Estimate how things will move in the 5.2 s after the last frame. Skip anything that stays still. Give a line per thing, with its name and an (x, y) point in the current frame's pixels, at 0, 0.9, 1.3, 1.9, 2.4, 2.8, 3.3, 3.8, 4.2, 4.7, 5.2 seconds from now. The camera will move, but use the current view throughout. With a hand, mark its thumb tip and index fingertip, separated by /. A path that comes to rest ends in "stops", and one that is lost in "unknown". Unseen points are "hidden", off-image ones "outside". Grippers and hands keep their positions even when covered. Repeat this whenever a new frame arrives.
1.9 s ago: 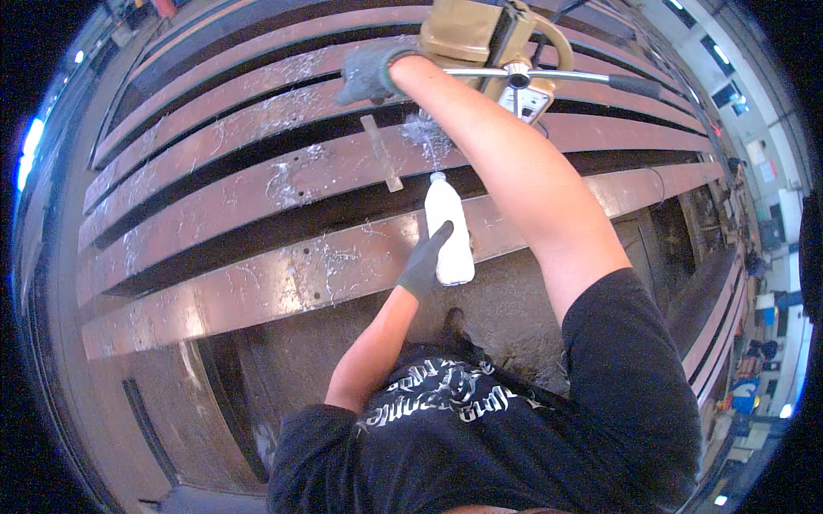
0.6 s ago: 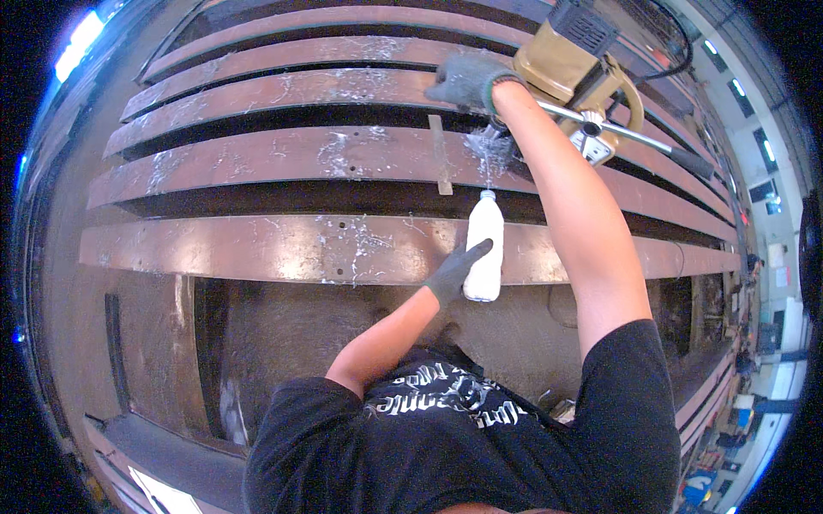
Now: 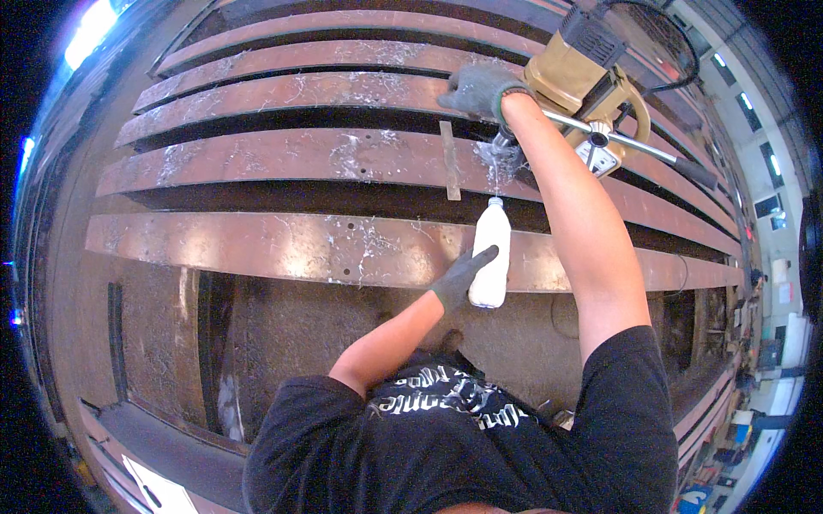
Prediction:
white plastic squeeze bottle: (490, 254) (490, 254) (488, 251) (442, 216) (436, 239) (448, 245) stops
flat metal strip: (450, 161) (450, 161) (450, 161) (450, 161) (450, 161) (450, 161) (440, 154) (491, 149) (465, 165) (466, 159) (459, 192)
yellow magnetic drill with feed handle: (589, 98) (586, 98) (585, 97) (586, 115) (566, 118) (570, 122) (567, 113) (569, 117) (571, 118) (570, 125) (570, 129)
left hand: (496, 248)/(501, 250) (495, 249)/(499, 245) (494, 250)/(496, 246) (458, 245)/(427, 212) (448, 255)/(405, 228) (454, 288)/(416, 274) (441, 183)/(433, 170) (486, 167)/(478, 166) (465, 180)/(454, 179) (462, 193)/(452, 190) (467, 228)/(458, 222)
right hand: (443, 99)/(459, 96) (442, 102)/(458, 97) (439, 104)/(455, 98) (731, 144)/(721, 127) (561, 185)/(559, 174) (567, 177)/(564, 162) (563, 176)/(564, 170) (557, 175)/(557, 171) stops

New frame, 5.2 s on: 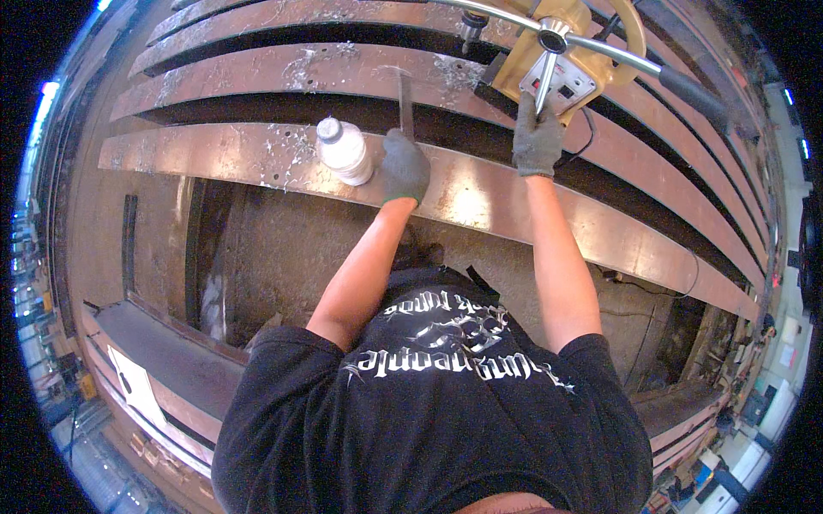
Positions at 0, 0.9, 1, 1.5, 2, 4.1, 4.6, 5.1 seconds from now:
yellow magnetic drill with feed handle: (550, 46) (555, 56) (557, 57) (553, 56) (564, 69) (529, 90) (533, 80) (540, 89)
left hand: (414, 146)/(405, 138) (464, 127)/(436, 92) (466, 150)/(446, 121) (461, 49)/(448, 42) unknown
right hand: (524, 95)/(532, 97) (524, 106)/(531, 111) (525, 113)/(530, 121) (574, 127)/(578, 131) (625, 104)/(634, 101) (609, 123)/(624, 114) (625, 118)/(640, 111) (622, 123)/(636, 115)

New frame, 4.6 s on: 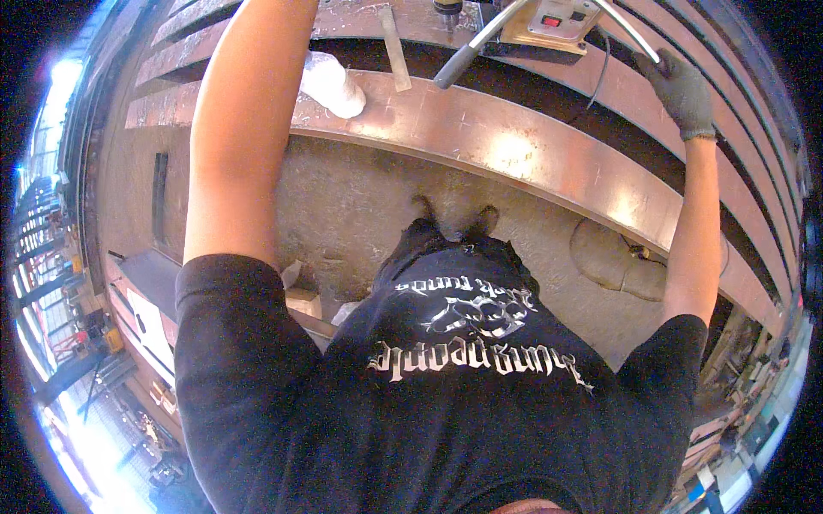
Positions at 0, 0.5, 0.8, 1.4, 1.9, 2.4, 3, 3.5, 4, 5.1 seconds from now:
white plastic squeeze bottle: (332, 85) (332, 85) (332, 85) (332, 85) (332, 85) (332, 85) (332, 85) (325, 70) (387, 113) (412, 140)
yellow magnetic drill with feed handle: (534, 17) (524, 12) outside outside outside outside outside outside outside (359, 2)
right hand: (638, 56)/(657, 54) (634, 59)/(652, 57) (624, 64)/(641, 62) (641, 43)/(656, 40) unknown

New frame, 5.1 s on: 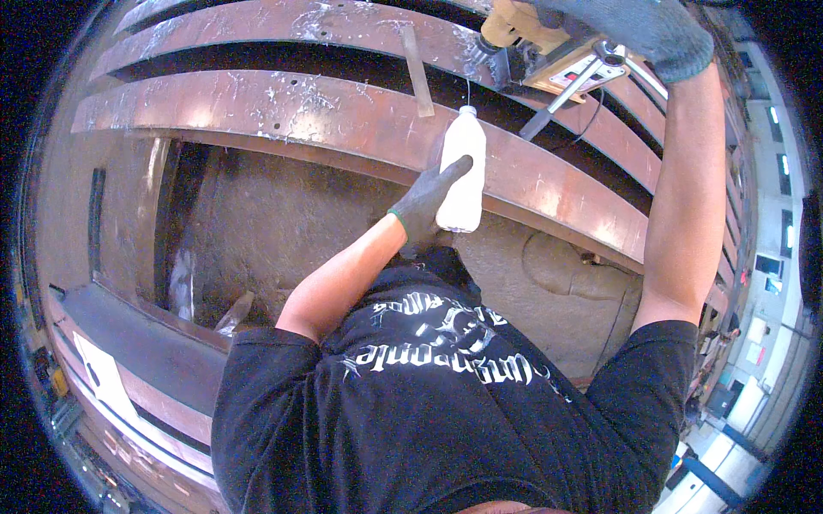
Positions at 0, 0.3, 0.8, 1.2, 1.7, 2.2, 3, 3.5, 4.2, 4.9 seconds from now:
white plastic squeeze bottle: (462, 171) (466, 174) (492, 196) (506, 197) (504, 191) (494, 193) (499, 194) stops
yellow magnetic drill with feed handle: (559, 57) (570, 57) (608, 84) (631, 94) (607, 59) (592, 38) (586, 49) (604, 57) (624, 85) (592, 67)
left hand: (471, 161)/(475, 168) (471, 161)/(476, 168) (499, 182)/(496, 185) (509, 179)/(505, 186) (510, 180)/(505, 184) (501, 175)/(498, 178) (501, 177)/(505, 191) stops
right hand: outside outside outside outside outside outside outside (430, 3)/outside (461, 5)/outside (430, 6)/outside

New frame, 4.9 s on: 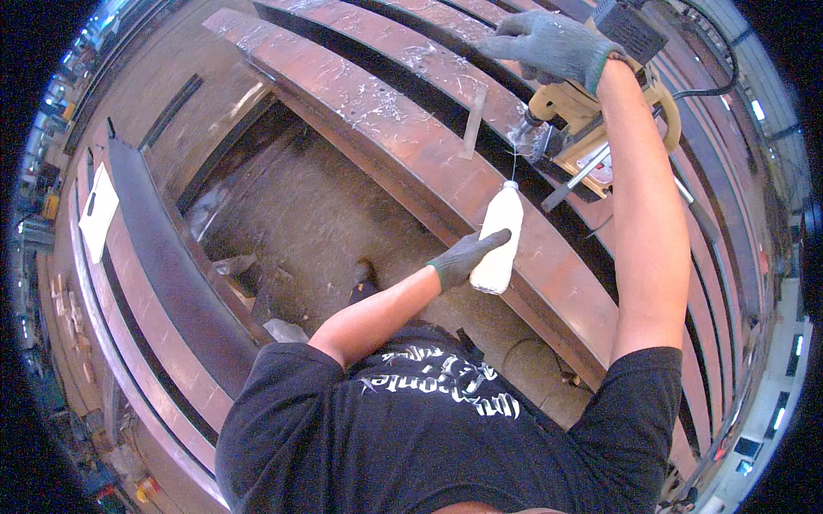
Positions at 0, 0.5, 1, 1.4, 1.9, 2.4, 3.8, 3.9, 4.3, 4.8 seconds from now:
white plastic squeeze bottle: (498, 239) (498, 239) (498, 239) (501, 227) (515, 229) (477, 265) (471, 266) (477, 266) (474, 267) (470, 260)
yellow magnetic drill with feed handle: (592, 122) (591, 118) (591, 120) (619, 114) (619, 114) (615, 121) (607, 110) (613, 114) (611, 103) (612, 105)
left hand: (509, 232)/(508, 246) (507, 232)/(507, 244) (506, 232)/(508, 243) (512, 230)/(506, 225) (538, 224)/(523, 176) (574, 90)/(570, 73) (573, 79)/(554, 55) (574, 73)/(554, 49) (567, 70)/(541, 54) (566, 73)/(537, 54)
right hand: (483, 48)/(503, 43) (485, 44)/(513, 50) (481, 51)/(499, 44) (513, 38)/(545, 4) (505, 242)/(500, 225) (464, 272)/(467, 262) (458, 275)/(458, 271) (458, 276)/(460, 270) (462, 273)/(462, 272) (458, 263)/(454, 267)

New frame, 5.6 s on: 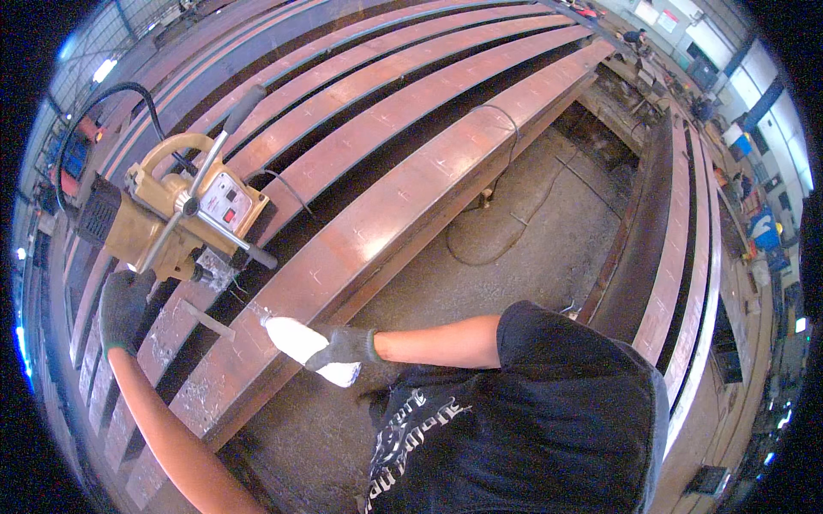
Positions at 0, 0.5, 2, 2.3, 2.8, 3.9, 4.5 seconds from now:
white plastic squeeze bottle: (311, 351) (305, 349) (321, 364) (321, 364) (322, 353) stops
left hand: (148, 274)/(139, 289) (147, 276)/(139, 290) (155, 280)/(142, 290) (156, 281)/(146, 284) (161, 269)/(151, 277) stops
right hand: (308, 367)/(314, 361) (308, 370)/(300, 349) (299, 368)/(311, 373) (303, 369)/(319, 373) (307, 358)/(324, 363) stops

